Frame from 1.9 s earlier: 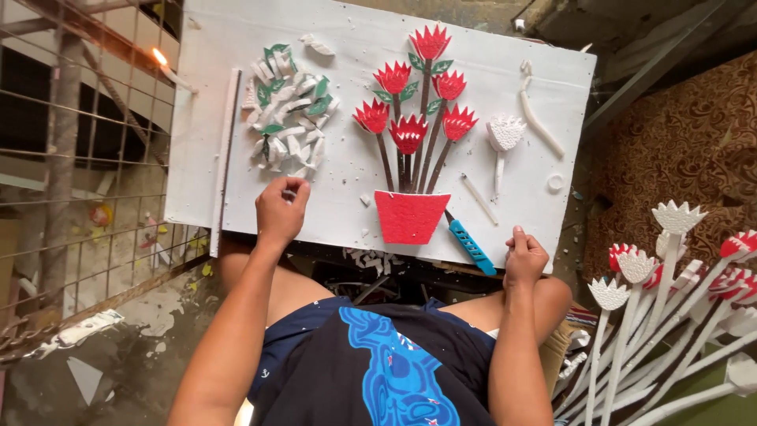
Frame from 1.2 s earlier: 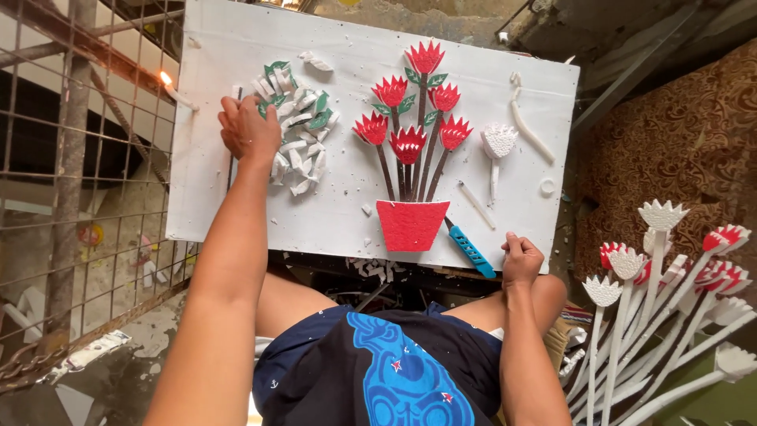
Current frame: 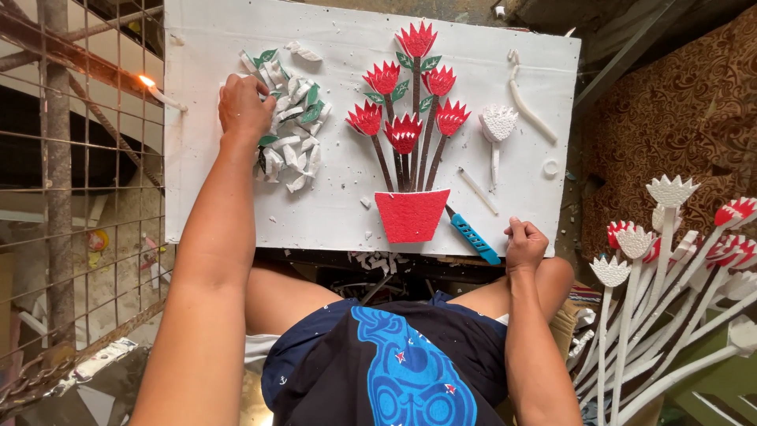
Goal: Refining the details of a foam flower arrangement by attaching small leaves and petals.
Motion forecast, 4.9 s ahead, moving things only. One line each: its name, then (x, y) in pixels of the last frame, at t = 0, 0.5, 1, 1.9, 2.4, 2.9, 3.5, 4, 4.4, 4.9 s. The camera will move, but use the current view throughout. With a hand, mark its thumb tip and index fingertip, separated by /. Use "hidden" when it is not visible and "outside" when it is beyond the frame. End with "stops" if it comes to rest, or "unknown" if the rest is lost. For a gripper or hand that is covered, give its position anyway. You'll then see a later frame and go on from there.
small green foam leaf: (267, 96) (260, 118) (354, 206) (401, 100) (404, 99) (353, 200) (358, 227) (356, 206) stops
blue utility knife: (473, 238) (473, 238) (471, 234) (498, 224) (498, 225) (387, 228) (402, 223) (378, 231) stops
left hand: (270, 98)/(268, 96) (280, 113)/(274, 92) (353, 210)/(343, 206) (396, 99)/(395, 95) (397, 95)/(397, 90) (349, 203)/(346, 187) (362, 231)/(361, 220) (357, 209)/(359, 201) stops
right hand: (514, 218)/(508, 236) (514, 219)/(507, 234) (471, 244)/(484, 225) (496, 239)/(499, 231) (495, 239)/(498, 231) (386, 243)/(382, 234) (399, 236)/(395, 227) (381, 250)/(379, 223) stops

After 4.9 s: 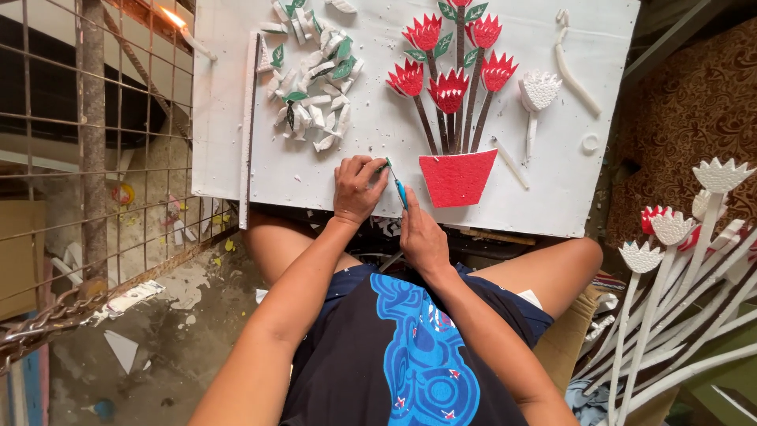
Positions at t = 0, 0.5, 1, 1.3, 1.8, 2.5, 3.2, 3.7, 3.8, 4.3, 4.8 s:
small green foam leaf: (383, 167) (383, 167) (383, 166) (383, 167) (384, 168) (383, 167) (382, 168) (383, 168) (384, 168) (388, 133) (397, 124)
blue utility knife: (402, 194) (399, 189) (397, 185) (396, 186) (416, 215) (400, 196) (399, 193) (412, 215) (432, 223) (514, 202) (508, 200)
left hand: (385, 172)/(385, 163) (385, 169)/(384, 164) (385, 169)/(384, 164) (385, 169)/(384, 164) (383, 171)/(384, 166) (381, 173)/(386, 170) (381, 173)/(386, 171) (382, 172)/(382, 162) (382, 172)/(381, 162) (390, 138)/(388, 125) (399, 132)/(396, 116)
right hand: (405, 214)/(406, 187) (404, 216)/(402, 181) (404, 216)/(401, 179) (404, 217)/(402, 181) (422, 240)/(419, 204) (407, 220)/(402, 187) (408, 215)/(400, 183) (422, 240)/(417, 208) (439, 244)/(437, 211) (513, 219)/(523, 199) (460, 208)/(480, 179)

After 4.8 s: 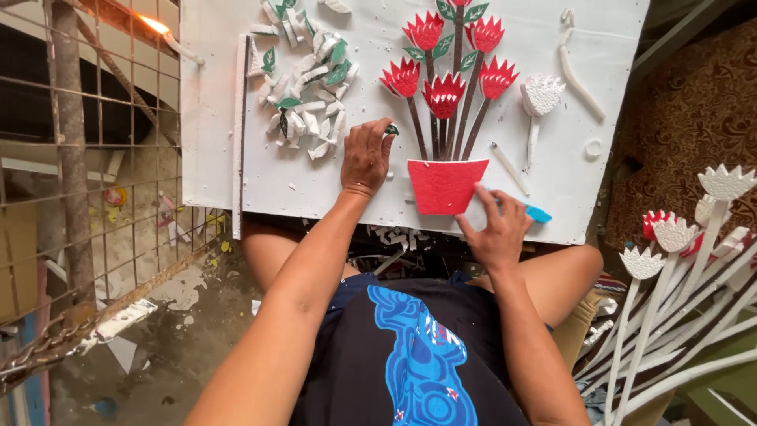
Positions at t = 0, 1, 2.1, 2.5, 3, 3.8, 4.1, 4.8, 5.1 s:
translucent glue stick: (510, 169) (507, 165) (184, 27) (182, 28) (178, 32) (414, 127) (413, 127) (429, 126) (458, 125)
right hand: (457, 216)/(478, 186) (511, 179)/(518, 173) (211, 38)/(197, 19) (207, 39)/(194, 23) (206, 42)/(196, 33) (423, 134)/(418, 125) (422, 133)/(417, 125) (437, 132)/(430, 124) (465, 131)/(459, 125)

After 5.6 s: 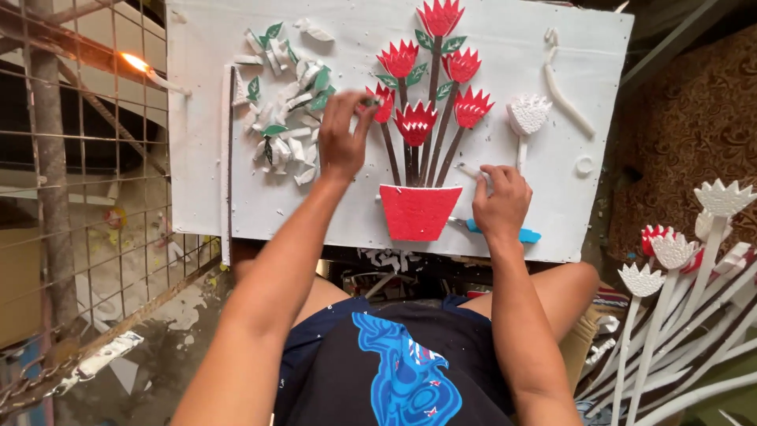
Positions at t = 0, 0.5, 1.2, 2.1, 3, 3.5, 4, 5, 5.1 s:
small green foam leaf: (370, 101) (416, 91) (424, 95) (424, 99) (428, 97) (422, 98) stops
translucent glue stick: (475, 175) (473, 178) (473, 178) (473, 177) (494, 189) (505, 195) stops
left hand: (375, 110)/(371, 99) (408, 93)/(412, 85) (416, 98)/(420, 92) (415, 99)/(419, 94) (418, 100)/(426, 90) (415, 102)/(419, 90) (417, 102)/(421, 92) (401, 201)/(386, 176) (404, 211)/(398, 182)
right hand: (483, 178)/(481, 171) (480, 183)/(482, 171) (478, 183)/(483, 167) (476, 182)/(483, 167) (464, 130)/(475, 111) (449, 114)/(461, 99) (444, 116)/(458, 101) (446, 149)/(439, 136) (443, 150)/(437, 137)

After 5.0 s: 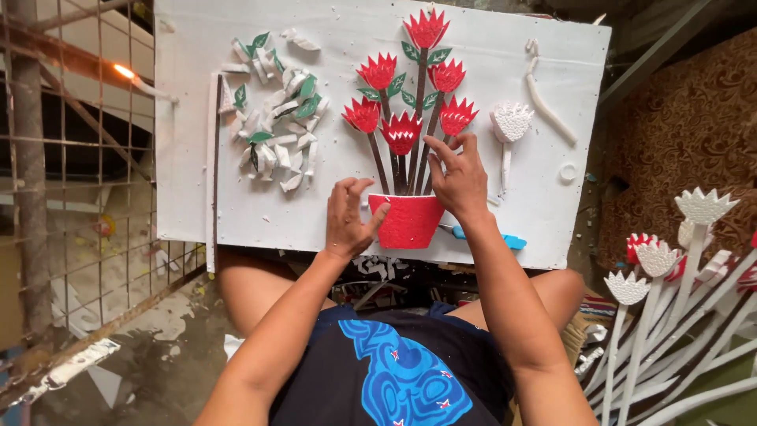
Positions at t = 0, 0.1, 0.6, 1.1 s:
left hand: (389, 205)/(375, 180) (393, 215)/(386, 186) (410, 248)/(409, 210) (410, 250)/(408, 207)

